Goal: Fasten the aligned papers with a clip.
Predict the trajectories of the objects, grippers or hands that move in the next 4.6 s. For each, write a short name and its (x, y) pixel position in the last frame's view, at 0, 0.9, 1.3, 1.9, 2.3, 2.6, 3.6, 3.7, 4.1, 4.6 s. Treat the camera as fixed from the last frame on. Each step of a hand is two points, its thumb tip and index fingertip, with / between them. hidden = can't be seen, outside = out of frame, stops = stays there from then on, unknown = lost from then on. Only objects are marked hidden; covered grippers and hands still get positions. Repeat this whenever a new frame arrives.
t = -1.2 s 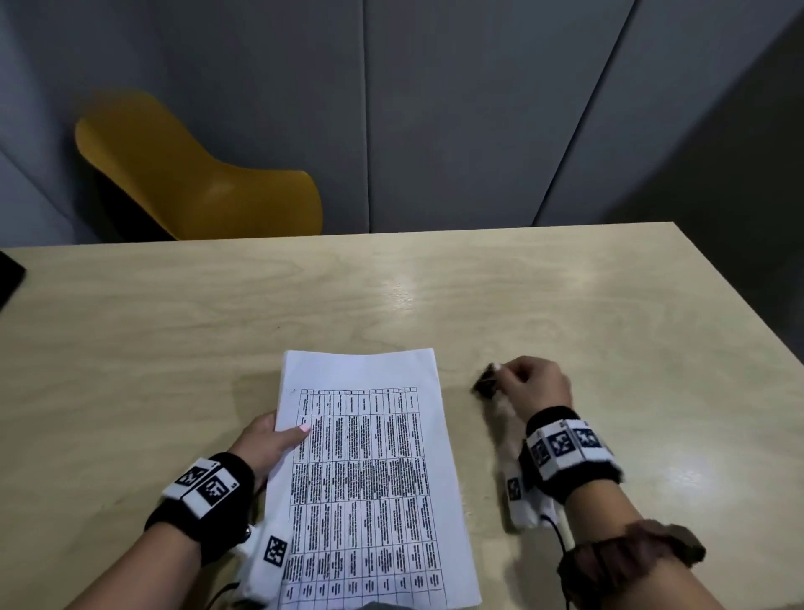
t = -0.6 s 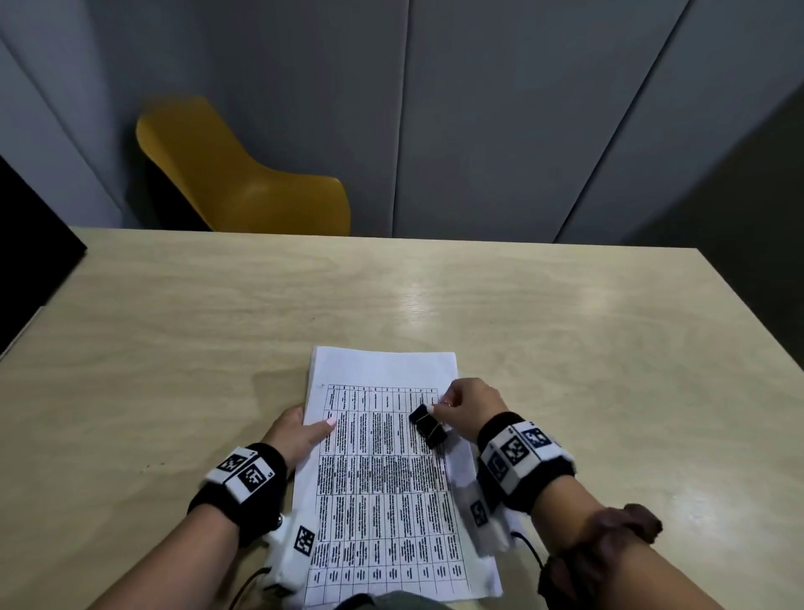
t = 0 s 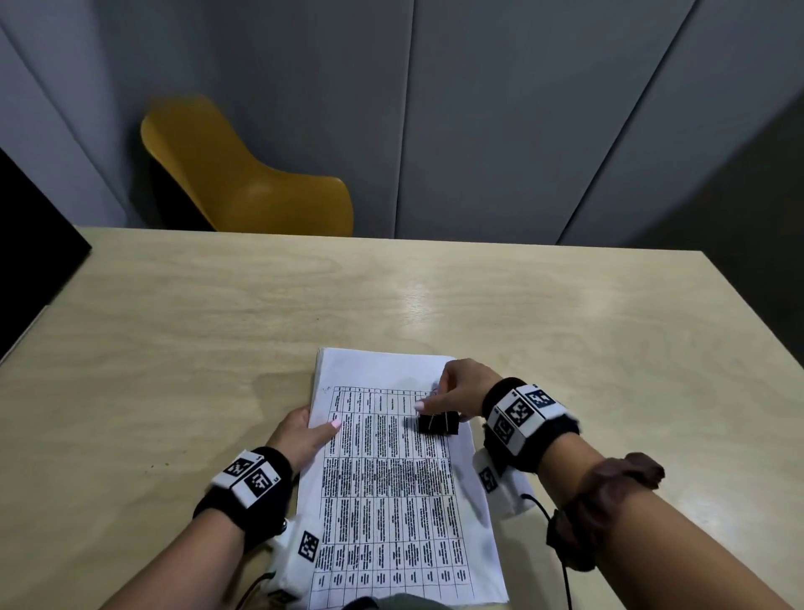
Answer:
stack of printed papers: (397, 473) (394, 474) (394, 473) (395, 473) (386, 467) (389, 470) (387, 471) (388, 467) (389, 454) (385, 425)
black binder clip: (438, 423) (427, 431) (423, 422) (412, 343) (373, 357) (377, 358) (372, 357) (369, 355) (378, 345) (373, 338)
left hand: (340, 421)/(339, 416) (339, 422)/(343, 414) (339, 421)/(343, 412) (340, 419)/(343, 413) (346, 411)/(341, 408) (337, 420)/(341, 411) (334, 421)/(339, 412) (331, 421)/(336, 413) (328, 447)/(327, 425) (316, 440)/(313, 399)
right hand: (416, 406)/(447, 398) (417, 417)/(435, 402) (417, 419)/(431, 402) (409, 334)/(404, 315) (371, 344)/(362, 328) (383, 386)/(371, 358) (412, 358)/(432, 311) (435, 379)/(458, 353) (450, 417)/(445, 413) (448, 435)/(467, 400)

